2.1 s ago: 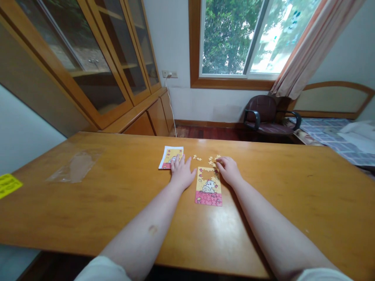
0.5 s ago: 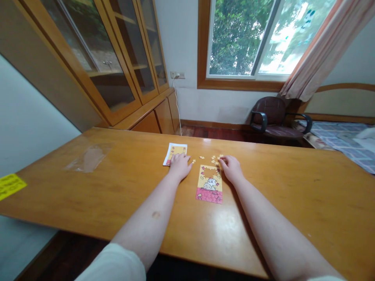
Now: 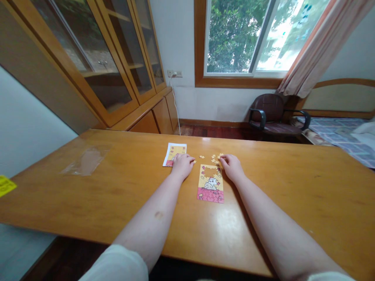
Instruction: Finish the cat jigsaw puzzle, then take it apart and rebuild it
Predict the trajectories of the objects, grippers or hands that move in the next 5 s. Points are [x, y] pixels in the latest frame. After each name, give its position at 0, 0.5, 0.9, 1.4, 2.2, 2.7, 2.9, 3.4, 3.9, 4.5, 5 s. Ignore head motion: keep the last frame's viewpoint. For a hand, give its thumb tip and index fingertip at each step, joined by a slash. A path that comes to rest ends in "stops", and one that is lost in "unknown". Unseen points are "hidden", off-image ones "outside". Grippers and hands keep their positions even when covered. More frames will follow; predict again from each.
small yellow jigsaw piece: [194, 162] [194, 162] [194, 161] [195, 162] [207, 167] [209, 168] [209, 169] [207, 168] [208, 168] [207, 171] [207, 171]
left hand: [194, 162]/[194, 160] [193, 162]/[193, 163] [193, 163]/[193, 163] [193, 163]/[193, 162] [206, 168]/[203, 167] [200, 166]/[201, 163] [202, 169]/[202, 166] stops
right hand: [221, 158]/[220, 159] [221, 158]/[220, 159] [221, 158]/[220, 159] [222, 158]/[220, 159] [210, 166]/[211, 168] [212, 165]/[213, 168] [212, 166]/[213, 170] [209, 168]/[210, 171] [211, 165]/[212, 167] [209, 171]/[210, 173] [209, 171]/[209, 173]

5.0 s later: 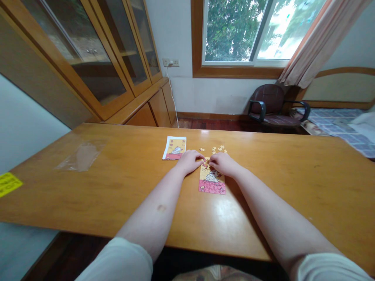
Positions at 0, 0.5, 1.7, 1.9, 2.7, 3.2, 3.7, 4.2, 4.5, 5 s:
small yellow jigsaw piece: [207, 164] [208, 163] [210, 160] [210, 159] [216, 169] [216, 168] [214, 169] stops
left hand: [204, 161]/[204, 159] [204, 161]/[204, 159] [208, 161]/[210, 160] [207, 161]/[208, 160] [203, 158]/[204, 159] [204, 159]/[203, 160] [207, 164]/[208, 164] [209, 168]/[210, 166] stops
right hand: [210, 163]/[210, 166] [211, 161]/[211, 164] [210, 160]/[211, 162] [209, 159]/[211, 162] [219, 171]/[218, 171] [216, 192]/[218, 176] [212, 184]/[216, 171] [211, 183]/[214, 169] [210, 181]/[214, 168] [216, 176]/[218, 170]

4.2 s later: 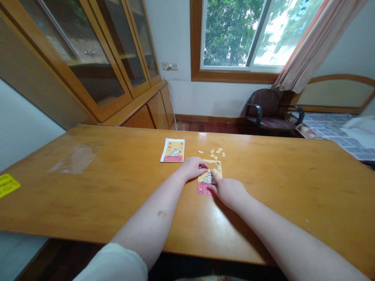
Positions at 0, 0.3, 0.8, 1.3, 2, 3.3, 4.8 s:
small yellow jigsaw piece: [200, 151] [200, 151] [200, 151] [200, 151] [200, 151] [203, 154] [211, 172]
left hand: [207, 171]/[208, 169] [207, 170]/[207, 170] [207, 170]/[207, 170] [207, 171]/[207, 171] [206, 166]/[206, 168] [195, 154]/[196, 156] [195, 155]/[196, 157]
right hand: [209, 186]/[212, 171] [209, 184]/[212, 171] [214, 179]/[216, 173] [211, 181]/[212, 173] [214, 172]/[215, 168] [205, 154]/[205, 154] [215, 177]/[211, 178]

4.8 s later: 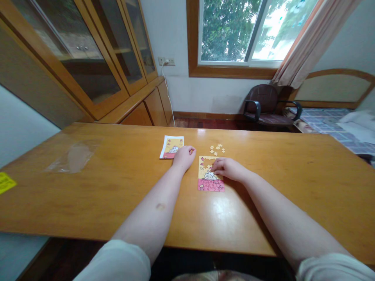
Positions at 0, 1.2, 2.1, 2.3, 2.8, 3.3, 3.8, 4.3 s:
left hand: [194, 151]/[195, 153] [194, 151]/[195, 153] [210, 168]/[206, 166] [205, 164]/[205, 164] [199, 157]/[199, 156] stops
right hand: [214, 173]/[211, 173] [212, 172]/[212, 173] [223, 154]/[224, 159] [222, 154]/[224, 160] [215, 172]/[211, 168] [214, 173]/[213, 170] [212, 172]/[211, 169] [212, 170]/[211, 168]

